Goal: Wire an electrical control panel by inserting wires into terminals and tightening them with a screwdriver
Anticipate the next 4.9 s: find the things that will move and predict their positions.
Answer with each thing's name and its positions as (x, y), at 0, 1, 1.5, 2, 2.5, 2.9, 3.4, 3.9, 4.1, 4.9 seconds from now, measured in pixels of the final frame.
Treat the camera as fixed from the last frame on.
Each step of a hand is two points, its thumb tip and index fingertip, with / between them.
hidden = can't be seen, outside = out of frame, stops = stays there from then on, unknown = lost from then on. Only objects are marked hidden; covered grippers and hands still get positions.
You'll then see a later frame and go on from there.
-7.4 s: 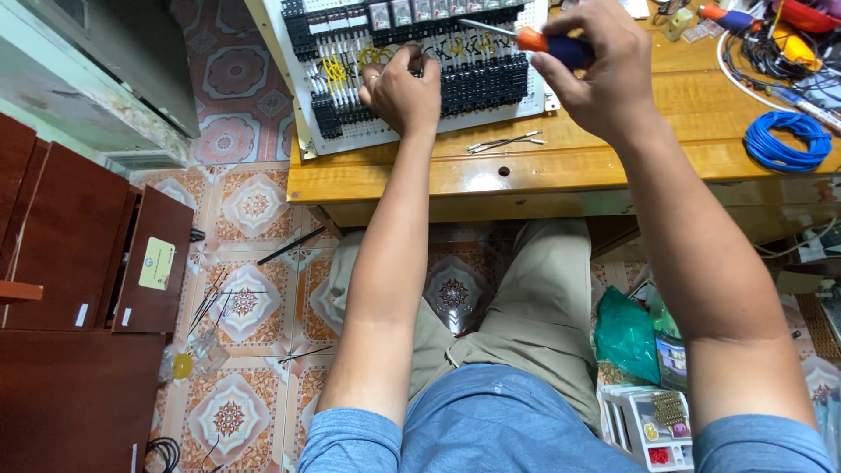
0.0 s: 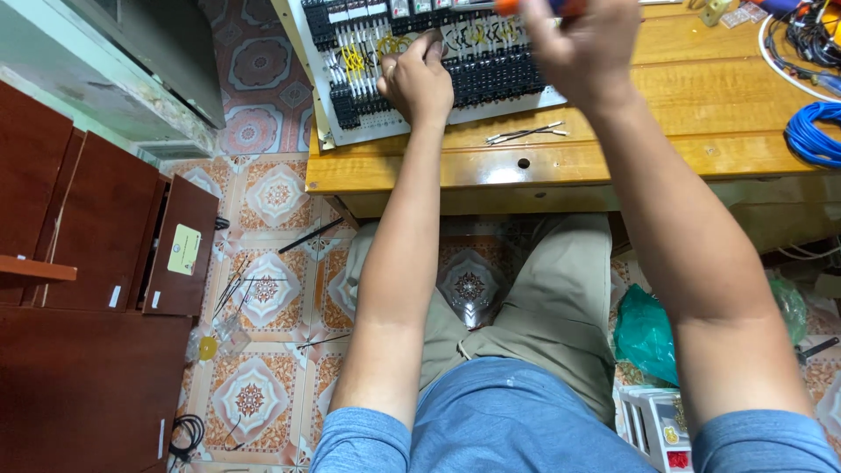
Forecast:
orange and blue screwdriver: hidden (605, 96) (603, 96) (602, 98) (584, 92) (515, 73) (484, 69) (478, 68) (474, 70) (464, 70)
left hand: (436, 44)/(434, 33) (441, 48)/(436, 41) (427, 57)/(444, 50) (431, 57)/(439, 52) (424, 64)/(436, 58) (427, 61)/(437, 58) (431, 57)/(438, 60) (431, 57)/(439, 58) (431, 57)/(440, 58) (433, 64)/(438, 60)

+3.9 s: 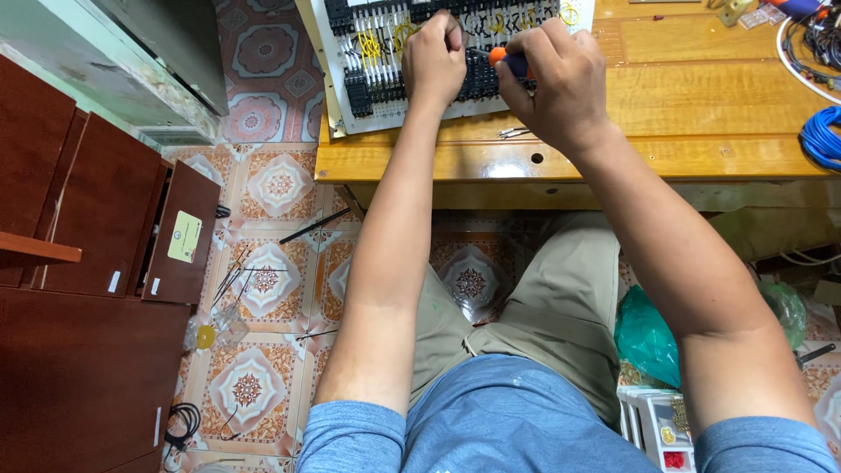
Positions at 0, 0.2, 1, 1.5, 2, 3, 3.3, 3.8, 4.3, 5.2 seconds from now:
orange and blue screwdriver: (498, 58) (494, 60) (484, 60) (485, 62) (483, 61) (533, 52) (532, 53) (518, 61) (497, 64) hidden
left hand: (446, 47)/(455, 48) (446, 47)/(455, 48) (448, 54)/(454, 50) (444, 51)/(454, 50) (445, 52)/(453, 50) (445, 50)/(454, 48) (453, 45)/(454, 48) (466, 34)/(451, 36) (465, 36)/(453, 39) (452, 42)/(454, 37)
right hand: (501, 60)/(516, 52) (496, 64)/(511, 58) (479, 83)/(478, 65) (490, 88)/(474, 63) (487, 81)/(473, 62) (545, 56)/(546, 50) (546, 57)/(546, 53) (531, 65)/(531, 62) (507, 72)/(504, 71) (479, 76)/(460, 29)

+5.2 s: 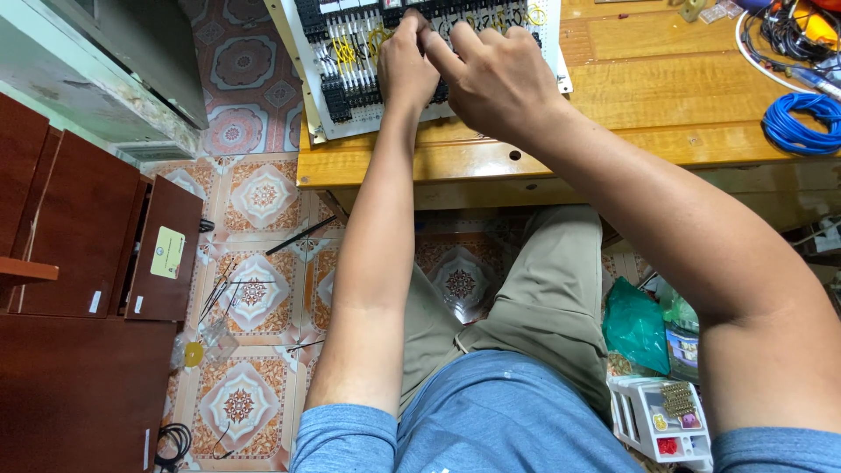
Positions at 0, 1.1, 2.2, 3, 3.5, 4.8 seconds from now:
orange and blue screwdriver: hidden (640, 78) (636, 71) (637, 87) (678, 99) (708, 67)
short black wire with white ends: (503, 129) (503, 129) (503, 129) (503, 129) (503, 129) (528, 118)
left hand: (426, 44)/(428, 39) (431, 42)/(430, 38) (404, 42)/(394, 39) (403, 43)/(393, 47) (405, 42)/(392, 49) (512, 121)/(508, 119)
right hand: (454, 75)/(432, 30) (663, 71)/(672, 74) (661, 64)/(666, 68) (664, 78)/(666, 86) (661, 74)/(655, 74) (686, 57)/(692, 52)

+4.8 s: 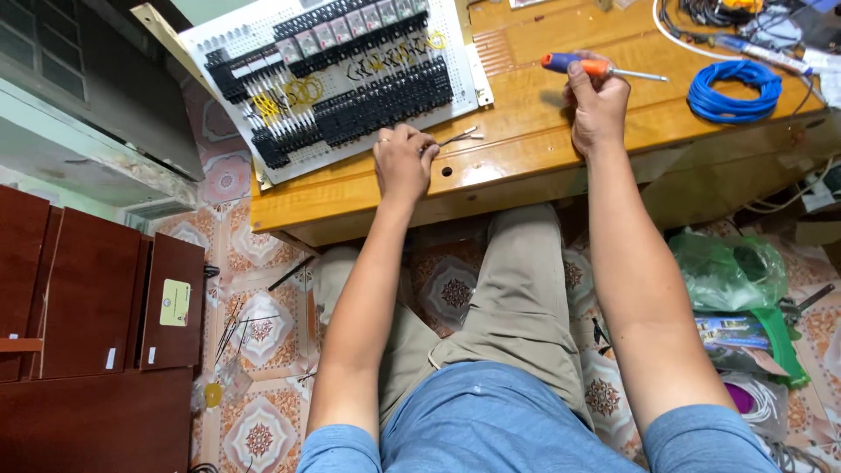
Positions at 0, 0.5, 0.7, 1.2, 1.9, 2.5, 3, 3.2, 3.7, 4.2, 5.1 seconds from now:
orange and blue screwdriver: (594, 67) (584, 106) (530, 162) (504, 180) (479, 228) (490, 218) (481, 199) (483, 206) (474, 214) (509, 108) (533, 87)
short black wire with white ends: (451, 139) (459, 138) (481, 183) (453, 199) (445, 230) (457, 249) (440, 224) (441, 225) (434, 219) (358, 133) (331, 90)
left hand: (436, 145)/(433, 143) (443, 145)/(439, 148) (460, 185)/(457, 185) (452, 228)/(453, 209) (446, 241)/(445, 226) (456, 251)/(456, 252) (433, 230)/(438, 226) (436, 233)/(443, 227) (435, 227)/(439, 219) (364, 137)/(362, 132) (336, 86)/(330, 87)
right hand: (572, 62)/(578, 56) (560, 106)/(558, 104) (491, 172)/(491, 153) (466, 191)/(466, 189) (454, 239)/(463, 253) (450, 228)/(459, 232) (447, 200)/(457, 220) (439, 210)/(445, 217) (440, 223)/(447, 217) (474, 120)/(476, 110) (515, 104)/(514, 86)

